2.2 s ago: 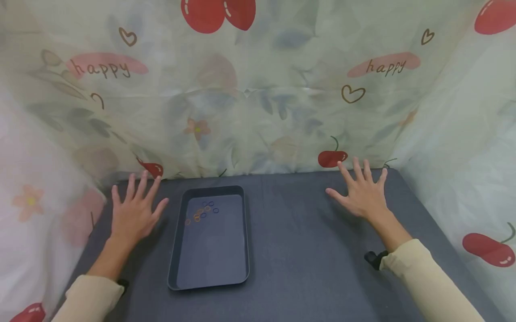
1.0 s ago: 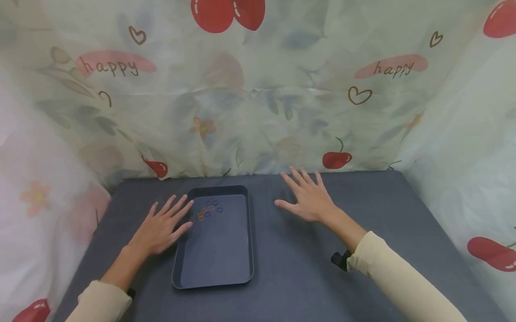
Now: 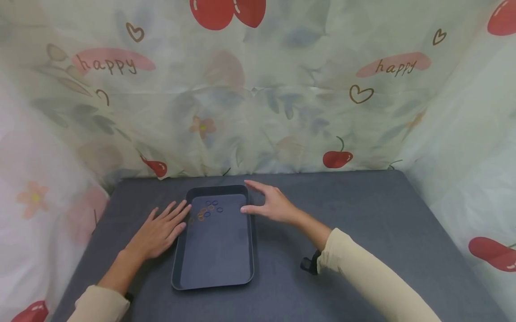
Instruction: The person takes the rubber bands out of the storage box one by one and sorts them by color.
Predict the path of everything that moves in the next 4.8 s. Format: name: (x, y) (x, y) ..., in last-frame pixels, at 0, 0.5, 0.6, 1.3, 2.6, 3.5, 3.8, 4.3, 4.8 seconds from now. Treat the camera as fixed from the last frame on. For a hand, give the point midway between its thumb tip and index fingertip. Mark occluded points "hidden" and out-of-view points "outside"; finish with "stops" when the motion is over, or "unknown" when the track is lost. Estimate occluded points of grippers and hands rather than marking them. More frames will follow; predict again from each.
right hand: (244, 194) (229, 194) (225, 194) (219, 199) (221, 205) stops

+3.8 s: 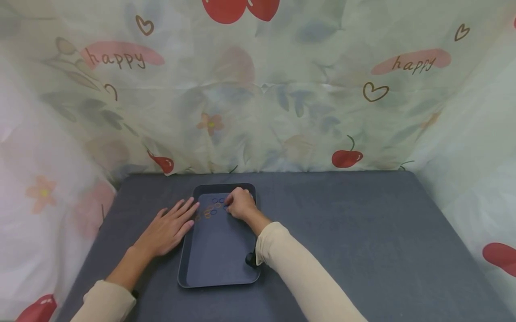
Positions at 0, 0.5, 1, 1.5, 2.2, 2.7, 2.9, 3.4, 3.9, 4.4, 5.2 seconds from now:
blue rubber band: (226, 208) (225, 207) (225, 208) (226, 201) (260, 188) (276, 194) (277, 197) (281, 201) stops
right hand: (227, 204) (227, 205) (228, 206) (228, 198) (260, 186) (275, 191) (277, 193) (280, 196) (284, 195) (277, 187) (243, 184)

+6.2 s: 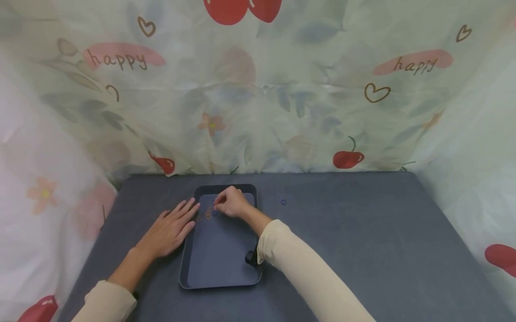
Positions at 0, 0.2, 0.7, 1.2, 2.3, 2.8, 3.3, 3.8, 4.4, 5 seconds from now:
blue rubber band: (214, 213) (214, 213) (215, 213) (214, 212) (220, 203) (241, 192) (266, 194) (280, 203) (284, 208) (284, 208)
right hand: (216, 204) (217, 206) (217, 207) (218, 208) (221, 199) (242, 189) (266, 190) (280, 200) (284, 205) (284, 203)

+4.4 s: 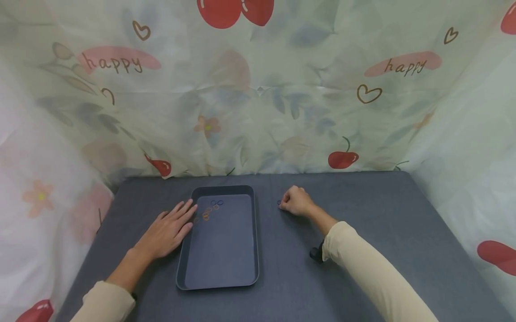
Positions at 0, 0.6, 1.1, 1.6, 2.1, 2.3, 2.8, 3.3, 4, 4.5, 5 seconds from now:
right hand: (280, 205) (280, 204) (274, 190) (254, 184) (233, 187) (226, 190) (220, 196) stops

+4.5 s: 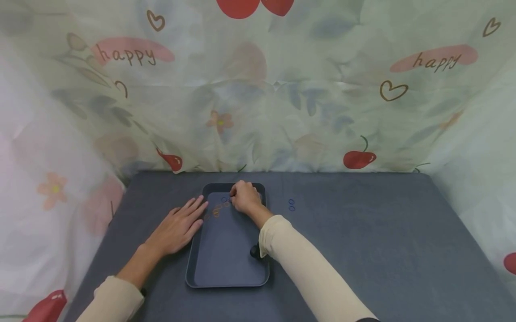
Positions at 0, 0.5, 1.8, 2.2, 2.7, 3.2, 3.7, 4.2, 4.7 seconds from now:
blue rubber band: (231, 199) (234, 199) (282, 195) (288, 208) (291, 214) stops
right hand: (232, 194) (234, 195) (281, 193) (291, 206) (294, 212) (299, 210) (294, 201) (268, 188) (245, 193)

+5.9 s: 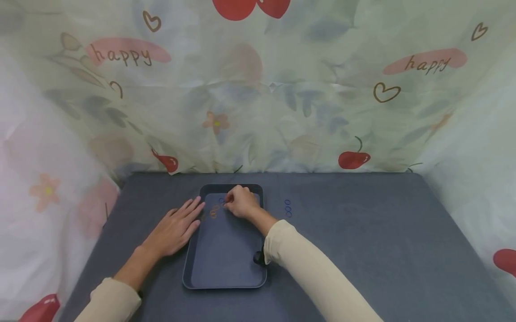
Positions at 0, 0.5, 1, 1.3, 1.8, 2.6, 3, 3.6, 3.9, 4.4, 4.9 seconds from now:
orange rubber band: (224, 206) (224, 205) (225, 205) (224, 205) (228, 204) (265, 187) (285, 191) (297, 202) stops
right hand: (226, 201) (225, 201) (226, 201) (226, 203) (230, 201) (265, 187) (285, 190) (296, 200) (296, 201) (296, 200) (290, 189)

